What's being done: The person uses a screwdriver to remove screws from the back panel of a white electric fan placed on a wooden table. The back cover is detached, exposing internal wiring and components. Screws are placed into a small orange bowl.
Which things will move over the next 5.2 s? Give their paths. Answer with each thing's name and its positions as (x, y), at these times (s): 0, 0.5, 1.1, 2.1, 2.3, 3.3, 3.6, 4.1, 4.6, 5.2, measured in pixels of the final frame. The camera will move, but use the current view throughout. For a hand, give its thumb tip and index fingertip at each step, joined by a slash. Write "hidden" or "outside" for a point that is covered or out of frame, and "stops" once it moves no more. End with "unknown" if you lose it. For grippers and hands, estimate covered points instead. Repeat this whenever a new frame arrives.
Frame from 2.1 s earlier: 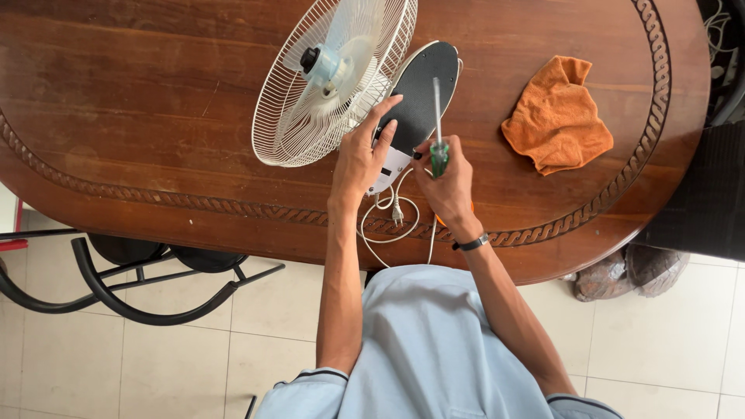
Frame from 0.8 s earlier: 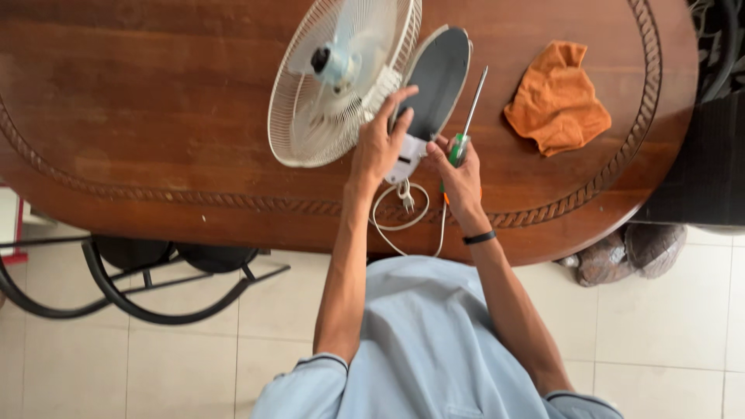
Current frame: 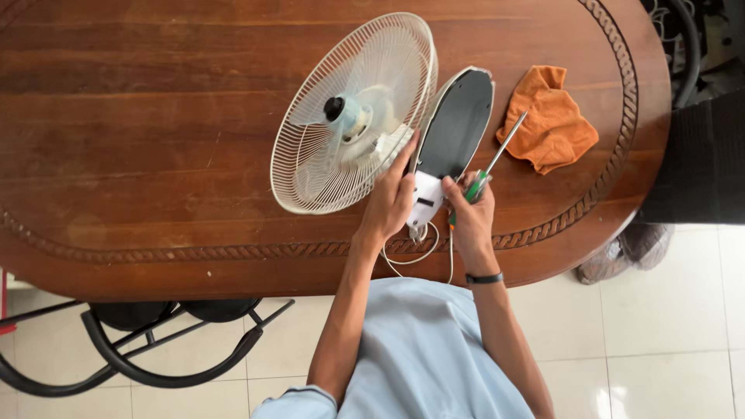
white electric fan: (382, 130) (373, 129) (378, 121) (376, 125) (377, 125) (386, 122) (385, 121) (381, 115) (381, 117) (374, 121)
green-handled screwdriver: (487, 171) (479, 172) (475, 153) (493, 54) (516, 47) (526, 180) (509, 161) (510, 133) (511, 182) (485, 205)
dark grey cover plate: (456, 123) (445, 124) (457, 119) (457, 133) (460, 133) (499, 135) (487, 120) (485, 90) stops
left hand: (409, 173)/(413, 126) (417, 221)/(398, 169) (439, 199)/(423, 141) (433, 208)/(420, 160) (436, 207)/(424, 160) (439, 198)/(421, 149) (441, 195)/(423, 143) (438, 195)/(420, 145) (445, 184)/(417, 153) (443, 183)/(418, 156)
right hand: (449, 180)/(464, 185) (443, 178)/(458, 189) (440, 166)/(457, 175) (464, 89)/(475, 76) (476, 84)/(497, 76) (504, 168)/(507, 170) (487, 148)/(492, 151) (487, 133)/(494, 134) (517, 206)/(519, 185) (498, 225)/(498, 201)

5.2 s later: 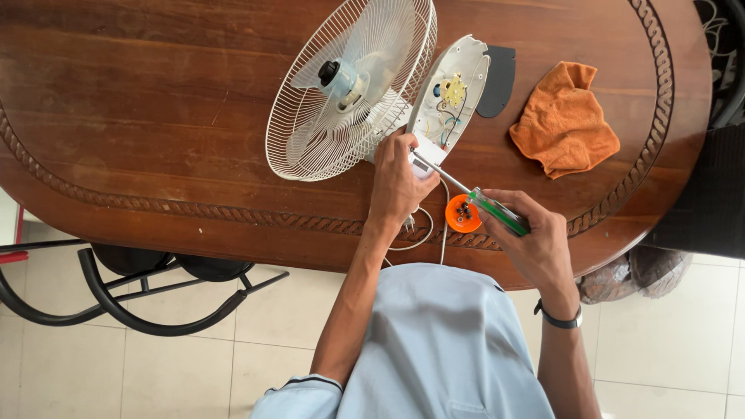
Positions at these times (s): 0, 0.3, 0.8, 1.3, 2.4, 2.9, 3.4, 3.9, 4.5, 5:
green-handled screwdriver: (471, 194) (472, 192) (472, 195) (481, 172) (473, 169) (478, 161) (483, 165) (508, 180) stops
right hand: (482, 216)/(486, 192) (482, 214)/(486, 191) (488, 206)/(483, 194) (495, 190)/(518, 162) (498, 180)/(520, 156) (506, 179)/(532, 127) (512, 182)/(534, 144) (537, 192)/(560, 168) (538, 194)/(562, 172) (546, 189)/(568, 175)

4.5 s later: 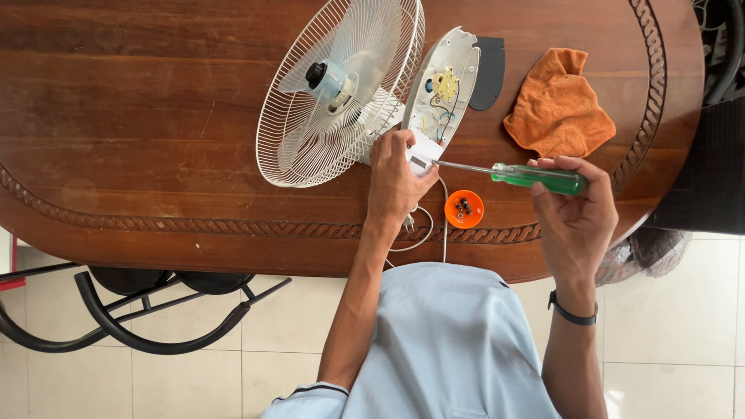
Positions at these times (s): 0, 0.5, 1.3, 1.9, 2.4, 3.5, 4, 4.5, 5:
left hand: (436, 166)/(412, 137) (435, 165)/(411, 138) (434, 164)/(410, 137) (435, 164)/(411, 136) (434, 164)/(410, 136) (434, 165)/(411, 137) (434, 165)/(411, 136) (433, 167)/(424, 128) (435, 168)/(424, 128)
right hand: (536, 184)/(559, 161) (543, 179)/(565, 163) (542, 182)/(557, 188) (551, 184)/(565, 175) (544, 181)/(557, 177) (543, 180)/(553, 170) (530, 183)/(548, 159) (524, 183)/(547, 164) (530, 180)/(554, 164)

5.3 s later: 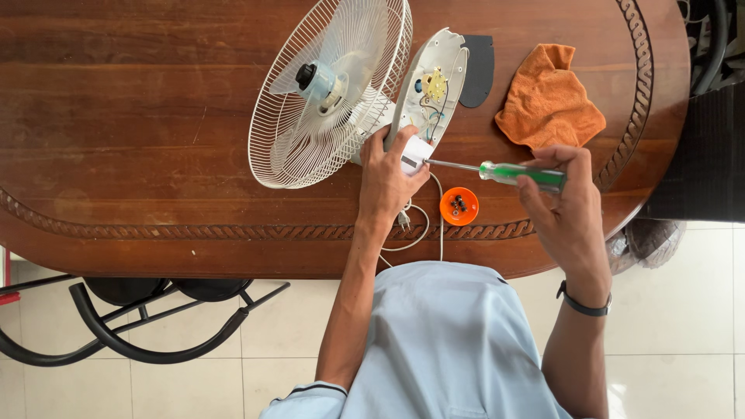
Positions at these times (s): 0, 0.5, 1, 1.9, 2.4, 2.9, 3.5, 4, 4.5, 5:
right hand: (518, 172)/(541, 156) (520, 171)/(547, 151) (518, 173)/(549, 144) (519, 179)/(549, 144) (515, 180)/(550, 144) (513, 178)/(547, 147) (527, 175)/(546, 158) (534, 175)/(547, 157) (533, 174)/(544, 161) (526, 177)/(542, 157)

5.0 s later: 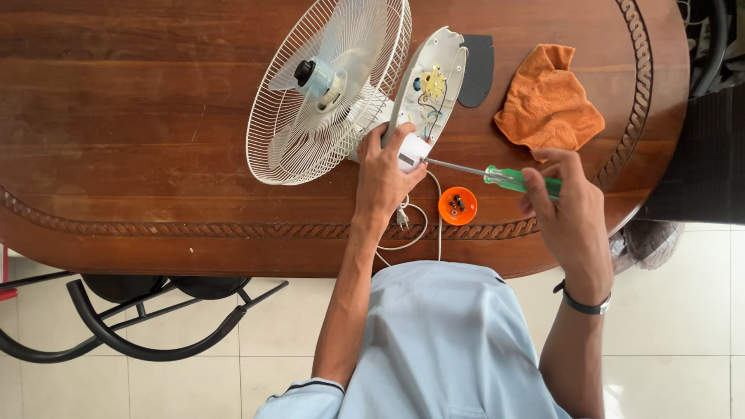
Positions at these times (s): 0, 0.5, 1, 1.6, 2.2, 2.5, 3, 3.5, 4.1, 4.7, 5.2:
green-handled screwdriver: (495, 176) (495, 178) (498, 171) (452, 157) (444, 157) (440, 159) (466, 164) (471, 192) (476, 186) (463, 201) (462, 205)
small metal screw: (425, 158) (425, 158) (426, 160) (425, 156) (422, 159) (422, 162) (431, 160) (456, 196) hidden hidden hidden
left hand: (424, 166)/(414, 125) (423, 166)/(413, 125) (425, 166)/(413, 125) (426, 164)/(414, 124) (427, 161)/(416, 124) (428, 165)/(416, 125) (426, 169)/(416, 126) (420, 150)/(410, 131) (396, 133)/(403, 131) (408, 132)/(415, 126) (416, 135)/(425, 129)
right hand: (525, 177)/(541, 157) (518, 182)/(534, 159) (529, 167)/(562, 143) (431, 159)/(446, 164) (424, 159)/(438, 161) (424, 162)/(438, 157) (440, 161)/(444, 158) (458, 194)/(467, 196) (467, 168)/(471, 173) (491, 196)/(481, 193) (493, 203)/(481, 203)

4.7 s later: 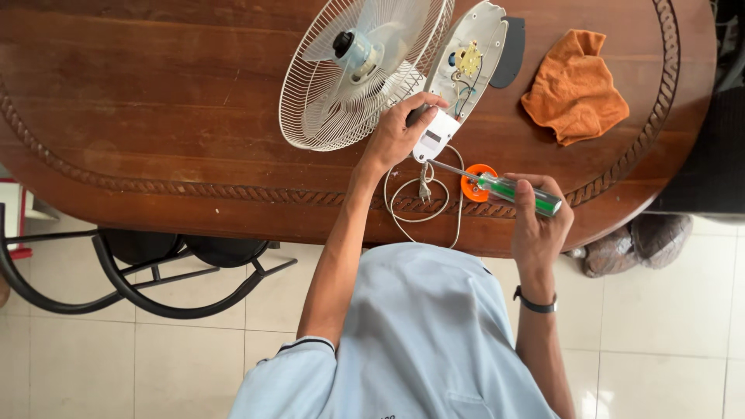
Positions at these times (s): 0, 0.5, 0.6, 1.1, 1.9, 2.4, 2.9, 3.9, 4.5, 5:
left hand: (437, 112)/(444, 106) (446, 115)/(455, 109) stops
right hand: (521, 180)/(510, 178) (523, 187)/(509, 188) (523, 191)/(509, 191) (538, 187)/(515, 188) (515, 203)/(525, 194) (538, 208)/(537, 214) (538, 196)/(544, 203) (537, 203)/(546, 199) (518, 193)/(557, 168) (516, 194)/(554, 166)

